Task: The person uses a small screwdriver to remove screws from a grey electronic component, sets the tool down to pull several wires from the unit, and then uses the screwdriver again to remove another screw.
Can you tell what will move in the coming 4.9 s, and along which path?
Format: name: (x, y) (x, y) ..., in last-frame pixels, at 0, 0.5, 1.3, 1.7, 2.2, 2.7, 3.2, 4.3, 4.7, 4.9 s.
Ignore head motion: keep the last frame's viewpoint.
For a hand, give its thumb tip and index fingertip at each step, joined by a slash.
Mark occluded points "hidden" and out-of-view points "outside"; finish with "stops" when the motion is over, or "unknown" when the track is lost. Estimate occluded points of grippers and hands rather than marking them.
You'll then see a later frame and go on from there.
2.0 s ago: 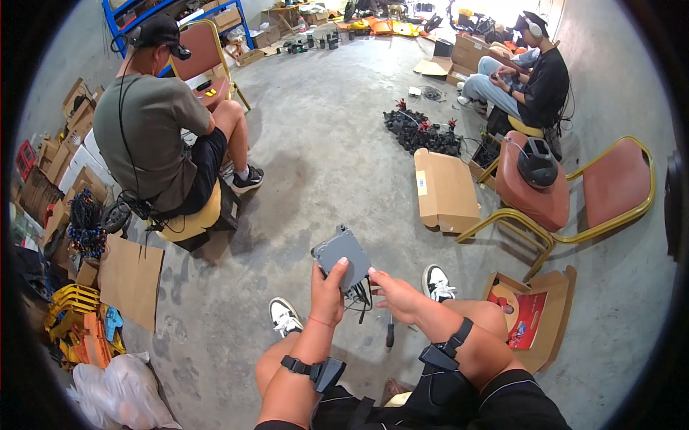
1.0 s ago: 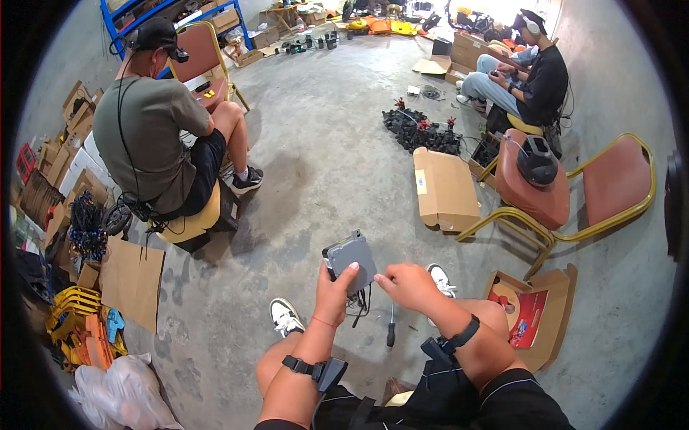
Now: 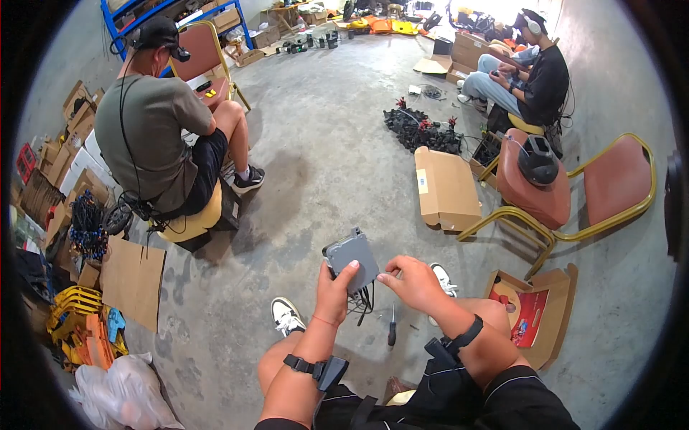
right hand: (382, 275)/(392, 270) (379, 281)/(390, 280) (370, 272)/(367, 289) (377, 280)/(385, 278) (382, 280)/(388, 276) (374, 274)/(372, 292) (372, 269)/(372, 285) (373, 275)/(360, 293) (376, 273)/(381, 277) (380, 275)/(390, 272)

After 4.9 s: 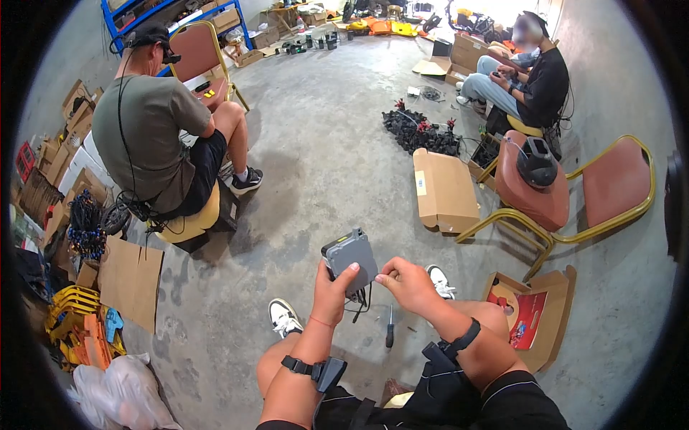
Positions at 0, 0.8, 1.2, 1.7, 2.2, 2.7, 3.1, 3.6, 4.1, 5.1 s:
grey electronic component with black wires: (350, 259) (345, 259) (342, 256) (347, 258) (344, 260) (346, 258) (349, 260) (348, 260) (346, 256) (364, 272)
left hand: (353, 264)/(343, 252) (354, 267)/(340, 250) (348, 263)/(335, 250) (354, 265)/(341, 251) (352, 267)/(339, 251) (350, 264)/(339, 252) (357, 268)/(344, 251) (358, 270)/(345, 253) (348, 264)/(340, 250) (370, 272)/(362, 261)
right hand: (378, 278)/(388, 275) (370, 272)/(367, 293) (372, 271)/(370, 291) (374, 274)/(380, 280) (370, 272)/(359, 300) (375, 275)/(383, 278) (374, 276)/(380, 285) (374, 272)/(371, 300) (378, 275)/(375, 297) (386, 272)/(384, 249)

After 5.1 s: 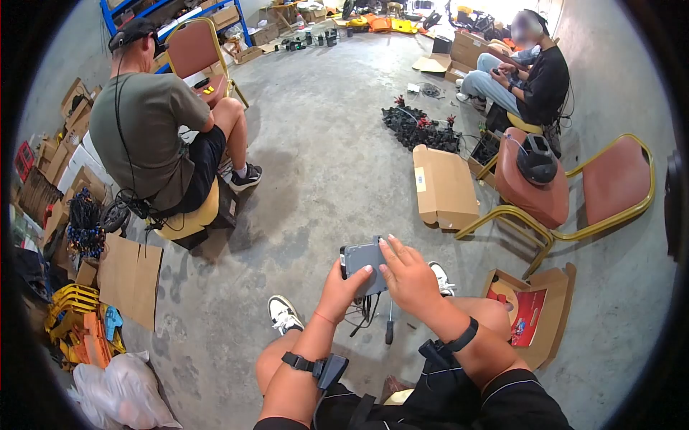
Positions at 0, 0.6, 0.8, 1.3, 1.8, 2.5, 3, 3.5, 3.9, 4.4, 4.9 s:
grey electronic component with black wires: (363, 268) (366, 270) (369, 271) (373, 275) stops
left hand: (369, 267)/(361, 257) (373, 269)/(363, 259) (375, 271)/(365, 260) (381, 277)/(370, 264) (383, 281)/(370, 265) (383, 279)/(371, 266) (382, 280)/(371, 269) (382, 279)/(370, 266) (383, 280)/(370, 264) (378, 274)/(371, 263) (378, 274)/(371, 264)
right hand: (385, 268)/(384, 244) (390, 269)/(389, 252) (392, 266)/(394, 254) (399, 264)/(402, 259) (402, 265)/(404, 260) (402, 265)/(405, 260) (402, 265)/(405, 260) (400, 264)/(405, 258) (399, 261)/(405, 254) (397, 256)/(403, 242) (401, 255)/(405, 246)

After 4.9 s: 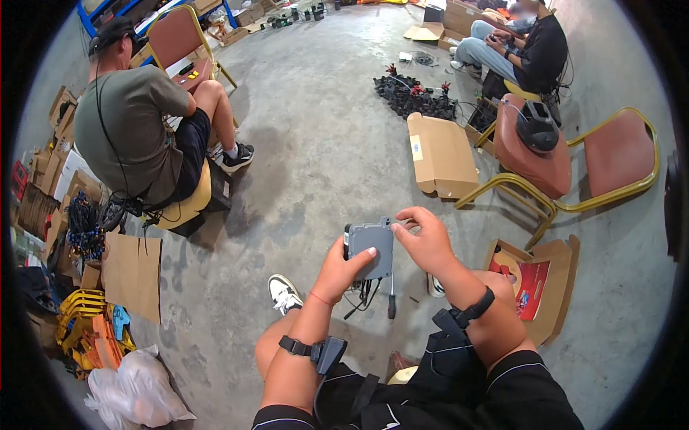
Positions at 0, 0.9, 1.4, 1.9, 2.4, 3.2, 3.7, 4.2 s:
right hand: (396, 227)/(401, 218) (393, 229)/(399, 221) (393, 229)/(398, 223) (393, 232)/(398, 230) (392, 231)/(397, 228) (393, 233)/(395, 230) stops

